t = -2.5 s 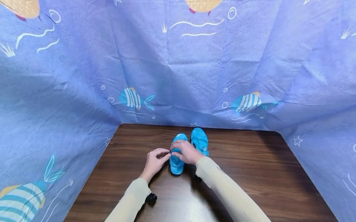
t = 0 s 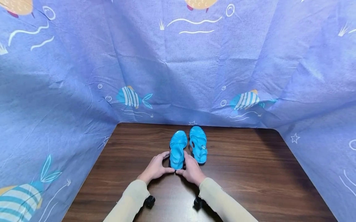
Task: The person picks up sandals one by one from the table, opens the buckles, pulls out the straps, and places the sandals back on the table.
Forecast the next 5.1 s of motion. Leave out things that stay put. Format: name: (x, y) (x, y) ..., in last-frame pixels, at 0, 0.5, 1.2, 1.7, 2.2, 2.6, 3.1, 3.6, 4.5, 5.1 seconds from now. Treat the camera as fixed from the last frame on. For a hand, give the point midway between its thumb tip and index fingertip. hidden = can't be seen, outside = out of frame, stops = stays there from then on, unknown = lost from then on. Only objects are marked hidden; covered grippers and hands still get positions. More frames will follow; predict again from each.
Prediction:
left hand: (172, 161) (173, 157) (173, 155) (172, 154) (172, 154) (172, 156) (171, 166) (181, 173) (196, 157) (196, 154)
right hand: (180, 162) (181, 158) (180, 156) (180, 155) (180, 155) (181, 156) (183, 167) (191, 173) (205, 159) (203, 156)

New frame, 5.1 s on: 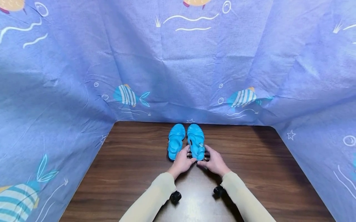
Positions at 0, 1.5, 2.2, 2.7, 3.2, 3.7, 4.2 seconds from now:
blue sandal: (196, 142) (197, 147) (197, 148) (198, 148) stops
left hand: (193, 152) (195, 159) (190, 158) (193, 161) (193, 163) (190, 158) (204, 152)
right hand: (201, 154) (202, 160) (204, 161) (204, 162) (205, 165) (207, 163) (207, 160)

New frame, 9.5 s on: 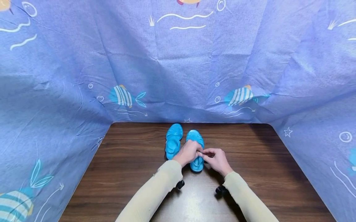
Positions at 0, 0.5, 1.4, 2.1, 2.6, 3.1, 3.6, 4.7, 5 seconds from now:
left hand: (204, 155) (203, 154) (203, 151) (204, 150) (200, 153) (200, 153) (200, 152) (197, 152) (196, 152)

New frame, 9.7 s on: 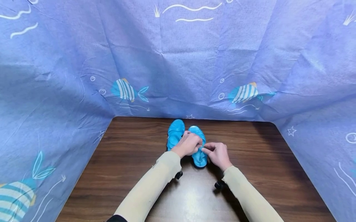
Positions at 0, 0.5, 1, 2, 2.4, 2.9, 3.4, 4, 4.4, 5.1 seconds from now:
left hand: (198, 146) (204, 148) (201, 148) (199, 147) (198, 148) (203, 151) (205, 153) (204, 147) (202, 150) (197, 160)

